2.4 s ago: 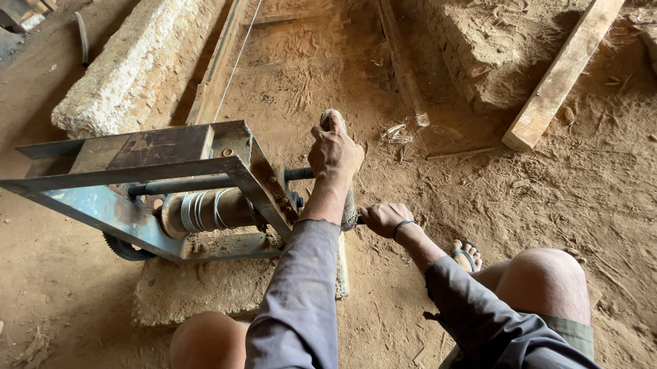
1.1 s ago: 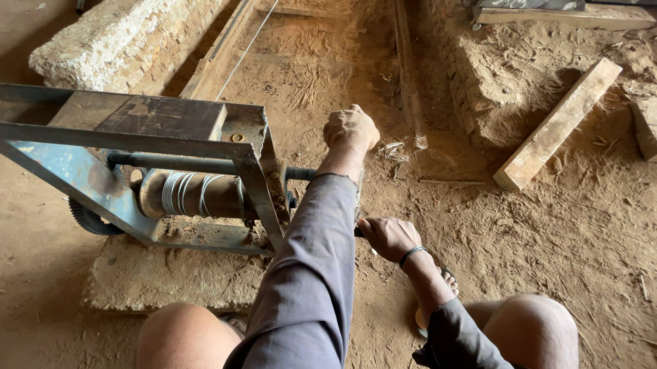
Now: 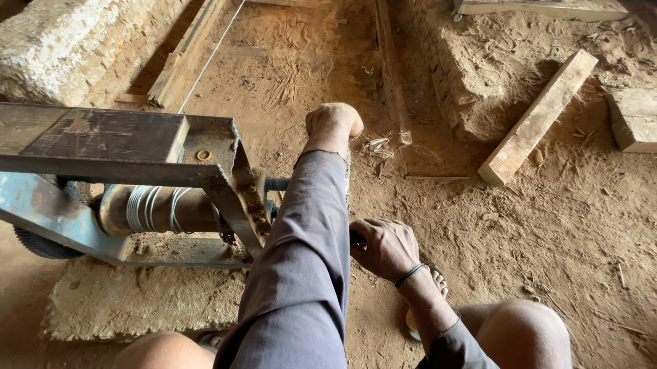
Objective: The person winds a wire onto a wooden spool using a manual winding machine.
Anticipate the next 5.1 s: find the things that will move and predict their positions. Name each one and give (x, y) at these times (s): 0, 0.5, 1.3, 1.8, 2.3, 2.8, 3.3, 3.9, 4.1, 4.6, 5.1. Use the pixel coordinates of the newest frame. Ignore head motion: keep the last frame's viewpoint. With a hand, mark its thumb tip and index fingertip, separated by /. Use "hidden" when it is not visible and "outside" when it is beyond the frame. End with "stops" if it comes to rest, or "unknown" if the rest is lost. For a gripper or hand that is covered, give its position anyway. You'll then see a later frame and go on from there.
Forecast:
left hand: (347, 132)/(336, 130) (350, 130)/(339, 129) (352, 130)/(339, 127) (345, 119)/(329, 108) (327, 207)/(325, 233) (328, 199)/(330, 223) (335, 199)/(329, 202) (345, 220)/(325, 194) (342, 222)/(324, 194) (336, 220)/(322, 192) (334, 220)/(320, 184)
right hand: (347, 244)/(352, 233) (346, 233)/(354, 226) (351, 222)/(365, 216) (349, 216)/(366, 210) (341, 202)/(362, 198) (346, 175)/(365, 190) (350, 160)/(371, 176) (348, 161)/(370, 163) (346, 155)/(369, 159) (350, 144)/(372, 153) (349, 147)/(367, 145)

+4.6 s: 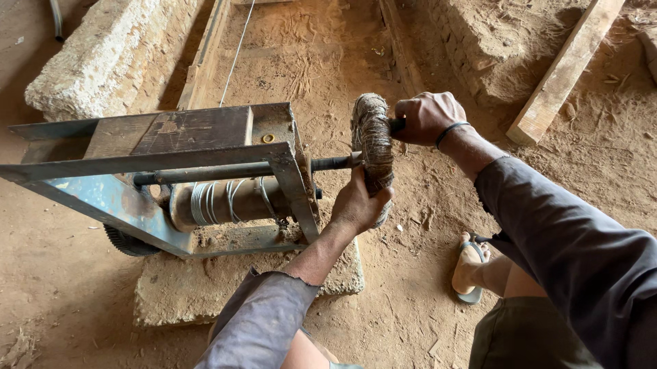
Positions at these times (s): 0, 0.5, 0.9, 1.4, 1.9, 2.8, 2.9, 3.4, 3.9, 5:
left hand: (386, 191)/(367, 169) (384, 191)/(364, 161) (387, 192)/(365, 165) (390, 195)/(368, 170) (388, 192)/(368, 167) (394, 174)/(363, 154) (396, 172)/(362, 151) (413, 177)/(384, 135) (403, 177)/(389, 128) (415, 160)/(397, 115)
right hand: (389, 119)/(410, 125) (388, 123)/(404, 119) (385, 117)/(399, 114) (386, 116)/(399, 115) (383, 112)/(397, 109) (385, 106)/(396, 106) (384, 106)/(395, 105) (385, 107)/(394, 107) (381, 111)/(391, 108) (384, 123)/(390, 123)

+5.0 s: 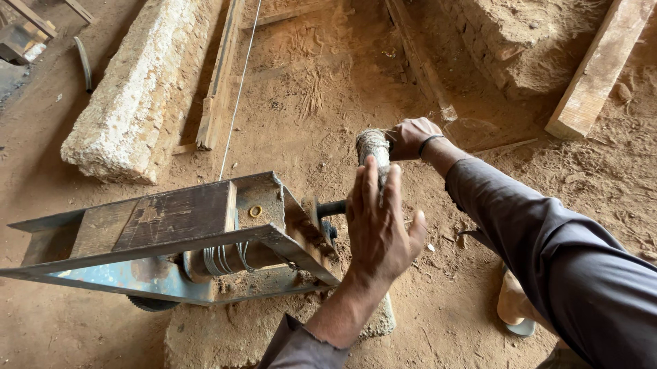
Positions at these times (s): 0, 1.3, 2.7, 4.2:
left hand: (417, 209)/(389, 164) (398, 209)/(386, 155) (391, 187)/(374, 134) (385, 182)/(365, 134)
right hand: (391, 148)/(398, 147) (392, 168)/(406, 170) (395, 191)/(401, 189) (387, 202)/(399, 195)

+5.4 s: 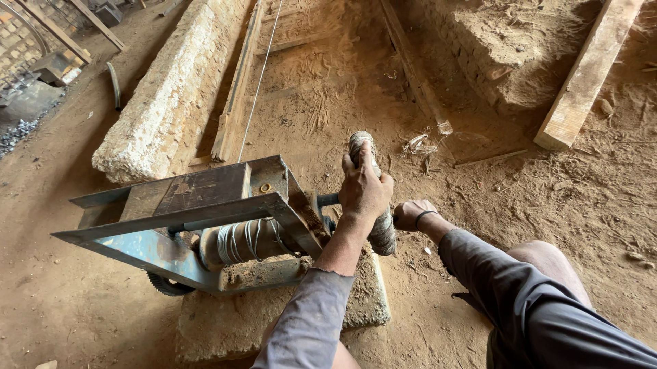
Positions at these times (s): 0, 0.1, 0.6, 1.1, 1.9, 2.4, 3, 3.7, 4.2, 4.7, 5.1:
rope-wrapped winch handwheel with crank handle: (371, 193) (371, 193) (369, 193) (366, 195) (364, 198) (360, 201) (368, 205) (375, 209) (381, 207) stops
left hand: (379, 174)/(360, 137) (379, 174)/(360, 136) (380, 178)/(357, 141) (388, 198)/(356, 152) (370, 183)/(347, 147) (363, 180)/(345, 145) (365, 169)/(349, 146) (365, 166)/(349, 150) (371, 161)/(354, 150) (373, 157)/(359, 150) (374, 152)/(362, 148)
right hand: (396, 220)/(406, 224) (396, 222)/(405, 224) (391, 229)/(407, 229) (395, 236)/(408, 238) (392, 240)/(400, 241) (394, 242)/(401, 249) (395, 249)/(406, 253) (393, 269)/(400, 256) (366, 251)/(389, 198) (372, 221)/(383, 166) (365, 205)/(374, 152)

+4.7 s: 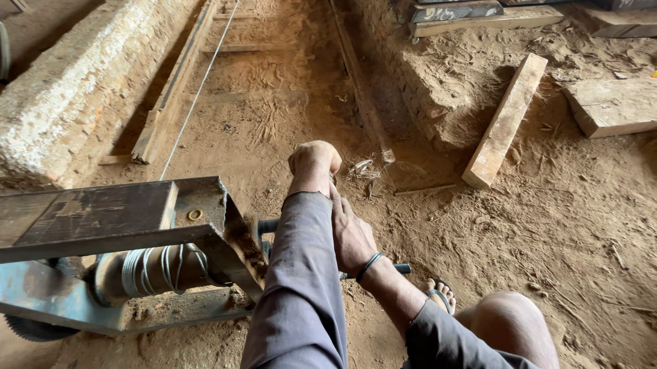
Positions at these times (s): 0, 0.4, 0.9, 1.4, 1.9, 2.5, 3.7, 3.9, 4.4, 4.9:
rope-wrapped winch handwheel with crank handle: (328, 220) (331, 218) (331, 216) (333, 225) (331, 222) (322, 223) (314, 215) (315, 215) stops
left hand: (323, 169)/(309, 160) (324, 164)/(312, 158) (323, 161)/(313, 157) (323, 156)/(314, 156) (318, 155)/(310, 158) (331, 178)/(306, 153) (345, 240)/(308, 204) (342, 230)/(308, 198) (340, 213)/(308, 181) (340, 203)/(309, 174)
right hand: (319, 236)/(335, 180) (314, 219)/(327, 164) (312, 203)/(326, 156) (312, 201)/(324, 157) (306, 195)/(321, 153) (300, 190)/(305, 159) (294, 174)/(305, 150) (294, 171)/(302, 153) (295, 161)/(306, 170) (296, 161)/(309, 175)

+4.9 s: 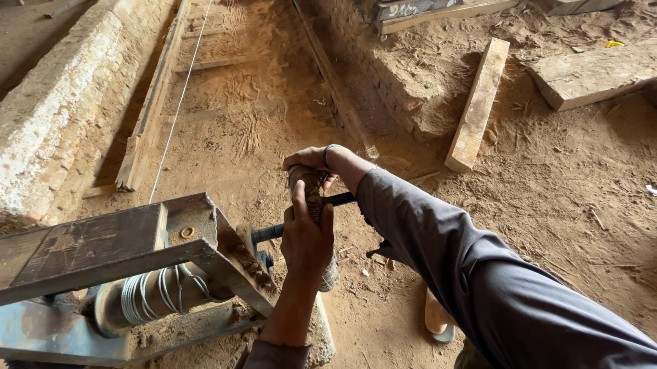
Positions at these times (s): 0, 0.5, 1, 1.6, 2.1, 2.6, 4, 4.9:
left hand: (330, 205)/(296, 180) (318, 203)/(283, 181) (323, 207)/(284, 179) (321, 227)/(281, 191) (320, 229)/(281, 193) (322, 241)/(289, 198) (340, 244)/(306, 206) (339, 225)/(303, 190)
right hand: (281, 169)/(296, 181) (318, 180)/(341, 190) (315, 179)/(341, 193) (310, 168)/(335, 180) (308, 162)/(332, 174) (310, 158)/(333, 170) (312, 148)/(333, 160) (310, 150)/(332, 163)

